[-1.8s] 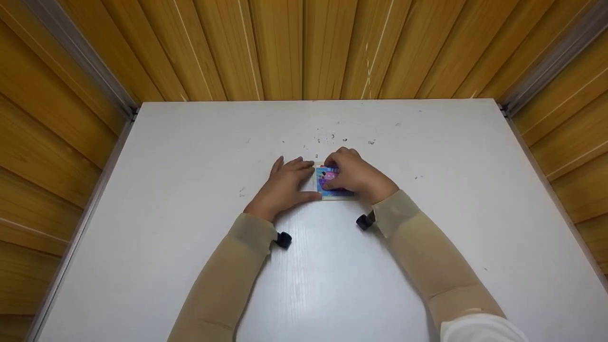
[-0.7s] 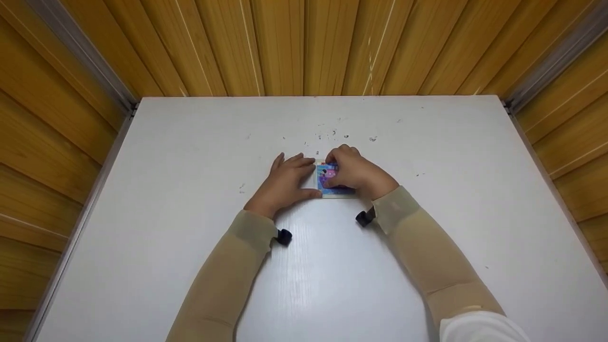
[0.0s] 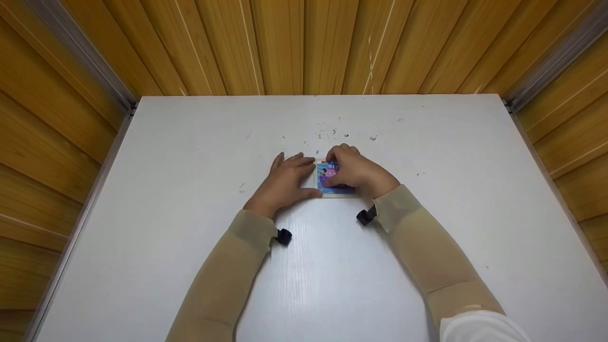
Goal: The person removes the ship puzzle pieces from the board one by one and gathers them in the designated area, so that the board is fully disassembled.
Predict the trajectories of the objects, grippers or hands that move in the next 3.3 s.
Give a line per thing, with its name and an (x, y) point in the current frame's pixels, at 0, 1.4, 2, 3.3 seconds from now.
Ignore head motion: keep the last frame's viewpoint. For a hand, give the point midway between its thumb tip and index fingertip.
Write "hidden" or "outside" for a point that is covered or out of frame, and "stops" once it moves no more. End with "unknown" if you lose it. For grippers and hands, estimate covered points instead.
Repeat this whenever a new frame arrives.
blue corner puzzle piece with black spot: (323, 169) (323, 168) (323, 168) (338, 148)
right hand: (330, 176) (331, 167) (332, 167) (347, 145)

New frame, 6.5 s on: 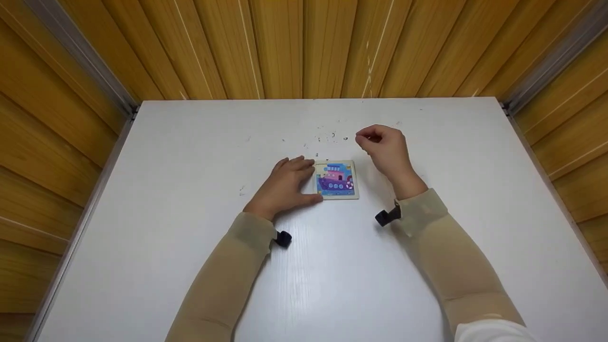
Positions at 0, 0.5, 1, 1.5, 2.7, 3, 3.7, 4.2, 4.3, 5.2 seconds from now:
right hand: (362, 139) (352, 151) (343, 158) (338, 166) (335, 173) (334, 174) (334, 174) (337, 169) stops

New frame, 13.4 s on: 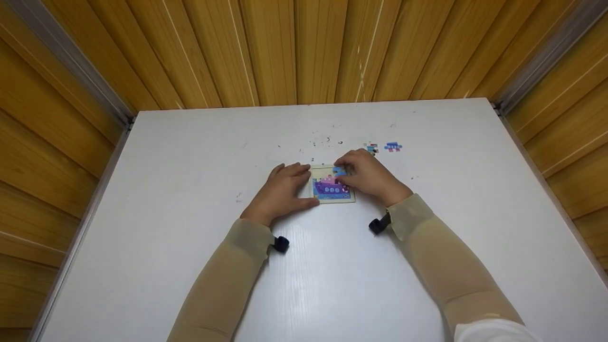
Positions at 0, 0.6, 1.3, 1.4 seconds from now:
light blue sky corner puzzle piece: (340, 171) (339, 170) (345, 159) (349, 156)
right hand: (341, 176) (341, 174) (349, 159) (353, 155)

